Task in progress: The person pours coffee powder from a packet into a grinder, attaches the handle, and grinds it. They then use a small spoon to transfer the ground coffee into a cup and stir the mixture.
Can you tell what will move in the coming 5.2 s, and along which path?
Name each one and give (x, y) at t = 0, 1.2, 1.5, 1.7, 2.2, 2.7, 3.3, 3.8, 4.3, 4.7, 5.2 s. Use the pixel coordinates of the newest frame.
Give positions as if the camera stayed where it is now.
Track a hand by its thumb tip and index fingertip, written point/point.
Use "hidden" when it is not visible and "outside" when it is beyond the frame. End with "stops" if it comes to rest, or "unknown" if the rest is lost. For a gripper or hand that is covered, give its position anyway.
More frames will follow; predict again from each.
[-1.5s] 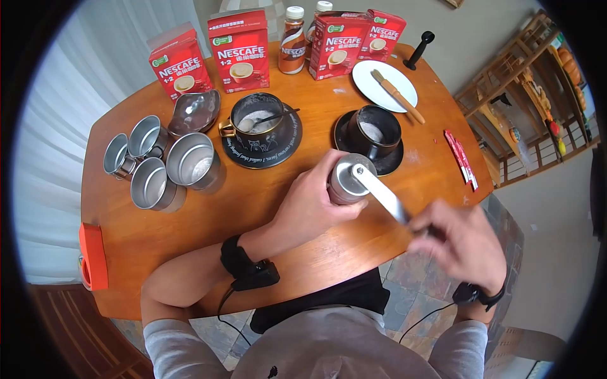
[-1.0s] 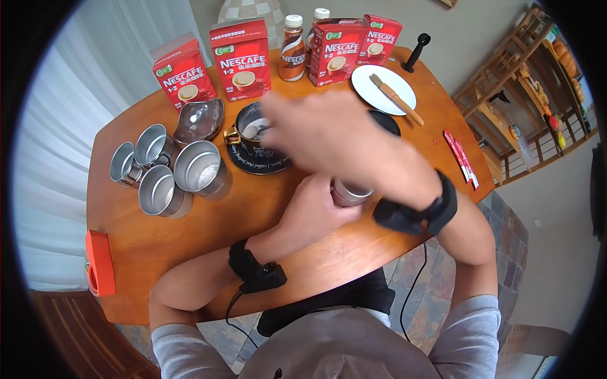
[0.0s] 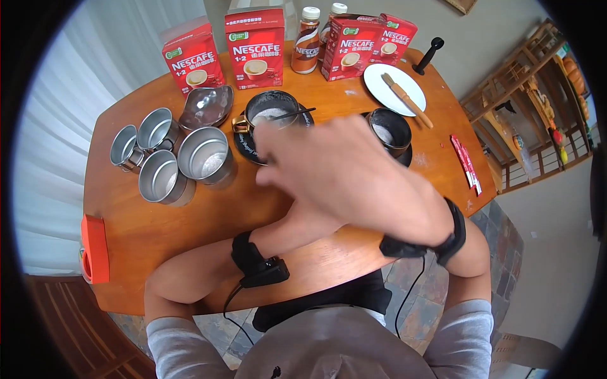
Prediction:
metal crank handle with black knob: hidden hidden (385, 144) (403, 171) (356, 196) (384, 145) (373, 217) (384, 179) (392, 152) (405, 178) (407, 182)
right hand: (271, 178)/(285, 156) (276, 167)/(288, 148) (382, 111)/(391, 105) (425, 169)/(438, 164) (304, 267)/(315, 241) (385, 112)/(396, 106) (363, 286)/(377, 265) (271, 165)/(286, 143) (399, 123)/(411, 115) (430, 177)/(442, 166) (430, 189)/(444, 176)

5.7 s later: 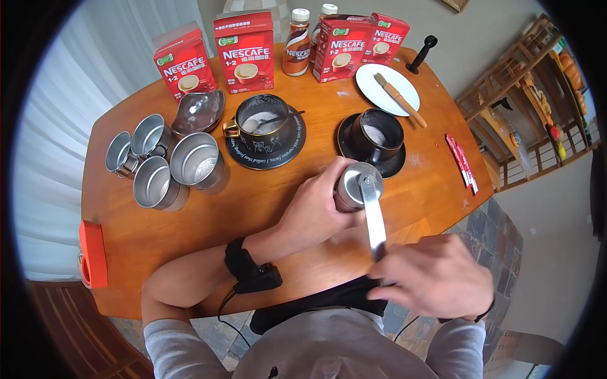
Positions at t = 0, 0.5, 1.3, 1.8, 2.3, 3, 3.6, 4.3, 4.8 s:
metal crank handle with black knob: (376, 224) (339, 149) (375, 176) (396, 192) (344, 160) (342, 196) (396, 180) (263, 209) (328, 171)
left hand: (369, 211)/(360, 174) (365, 208)/(355, 168) (362, 209)/(358, 173) (366, 206)/(356, 168) (366, 207)/(359, 165) (364, 209)/(356, 172) (366, 207)/(356, 168) (356, 233)/(359, 194) (364, 212)/(359, 176)
right hand: (381, 290)/(389, 271) (298, 119)/(310, 101) (271, 214)/(277, 188) (417, 219)/(430, 204) (289, 124)/(301, 107) (286, 264)/(299, 241) (420, 190)/(433, 179) (263, 231)/(268, 203) (265, 153)/(276, 132)

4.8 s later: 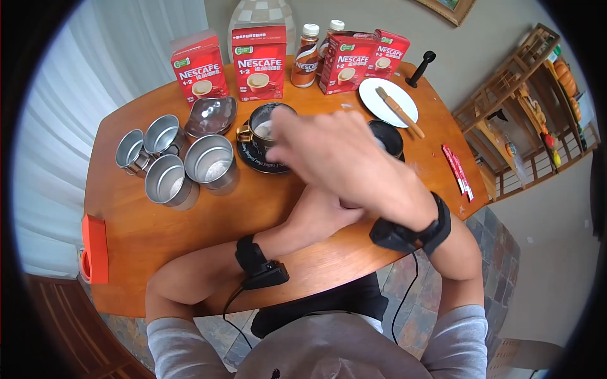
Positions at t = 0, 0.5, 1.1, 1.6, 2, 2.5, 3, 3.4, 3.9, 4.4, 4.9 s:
metal crank handle with black knob: (337, 173) (376, 153) (384, 156) (397, 181) (395, 182) stops
right hand: (281, 154)/(292, 136) (371, 118)/(382, 112) (390, 127)/(399, 121) (419, 176)/(430, 169) (417, 184)/(428, 179) (411, 185)/(422, 181) (411, 182)/(420, 181) (411, 181)/(419, 182) (410, 180)/(418, 181) (409, 181)/(416, 184) (409, 184)/(421, 189)

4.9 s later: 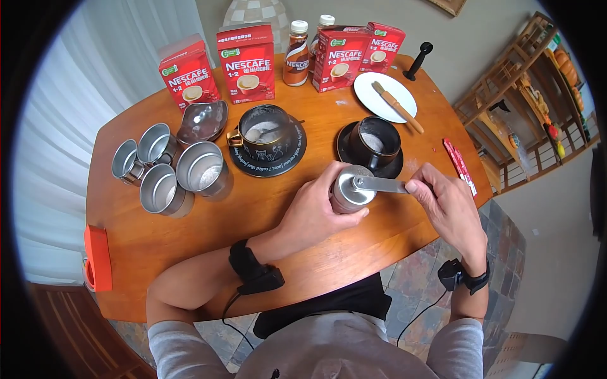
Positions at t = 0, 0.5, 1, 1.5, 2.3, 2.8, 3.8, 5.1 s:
steel manual coffee grinder: (353, 189) (352, 189) (341, 205) (351, 189) (346, 188) (346, 187) (348, 203) (342, 187)
metal crank handle with black knob: (388, 186) (383, 220) (383, 190) (382, 166) (380, 211) (388, 204) hidden (367, 157)
left hand: (366, 213)/(355, 177) (366, 213)/(356, 177) (361, 213)/(355, 172) (365, 211)/(354, 175) (364, 211)/(355, 176) (363, 210)/(352, 175) (360, 231)/(363, 181) (358, 208)/(349, 177)
right hand: (405, 186)/(419, 189) (391, 267)/(404, 251) (263, 167)/(279, 145) (401, 146)/(410, 141) (376, 239)/(393, 217) (391, 228)/(402, 211) (259, 158)/(279, 147) (377, 127)/(388, 121)

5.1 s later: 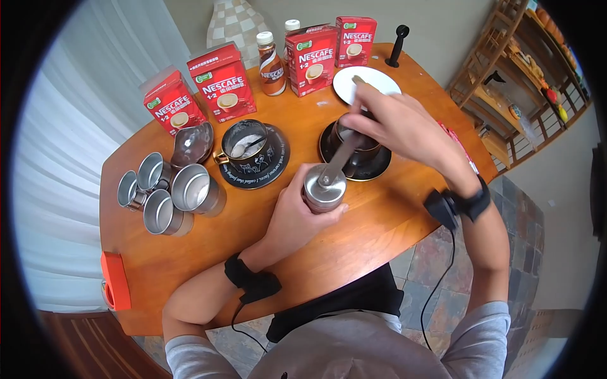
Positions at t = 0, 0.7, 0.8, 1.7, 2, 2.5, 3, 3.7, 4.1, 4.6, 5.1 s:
steel manual coffee grinder: (323, 189) (317, 202) (322, 188) stops
metal crank handle with black knob: (341, 155) (315, 157) (312, 157) (346, 167) (358, 171) (353, 164) (348, 158) (346, 156) (344, 154) (355, 173) (358, 181)
left hand: (342, 208)/(328, 178) (340, 211)/(329, 176) (343, 208)/(326, 174) (346, 211)/(330, 172) (346, 208)/(329, 173) (315, 195)/(313, 172) (346, 208)/(329, 173) stops
right hand: (345, 124)/(358, 114) (239, 163)/(242, 145) (274, 124)/(287, 110) (244, 151)/(260, 129) (382, 156)/(394, 152) (248, 252)/(253, 232) (354, 125)/(369, 119) (228, 206)/(236, 183) (347, 118)/(359, 114) (375, 162)/(396, 160) (362, 199)/(391, 184)

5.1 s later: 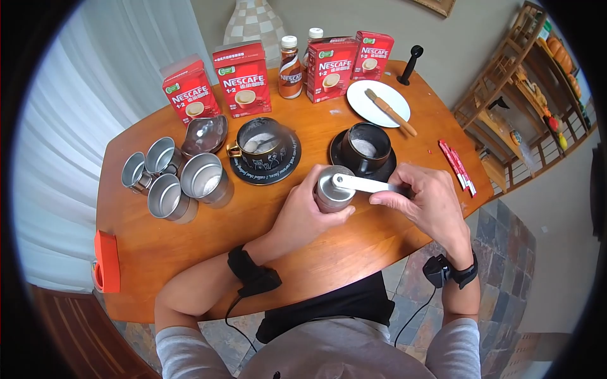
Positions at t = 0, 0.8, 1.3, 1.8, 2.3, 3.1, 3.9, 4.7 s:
metal crank handle with black knob: (370, 185) (392, 174) (391, 167) (430, 172) (416, 185) (414, 179) stops
right hand: (371, 202)/(397, 192) (392, 188)/(413, 191) (392, 181)/(407, 180) (427, 183)/(439, 188) (423, 197)/(436, 197) (348, 209)/(369, 172) (328, 212)/(344, 168) (345, 220)/(358, 172)

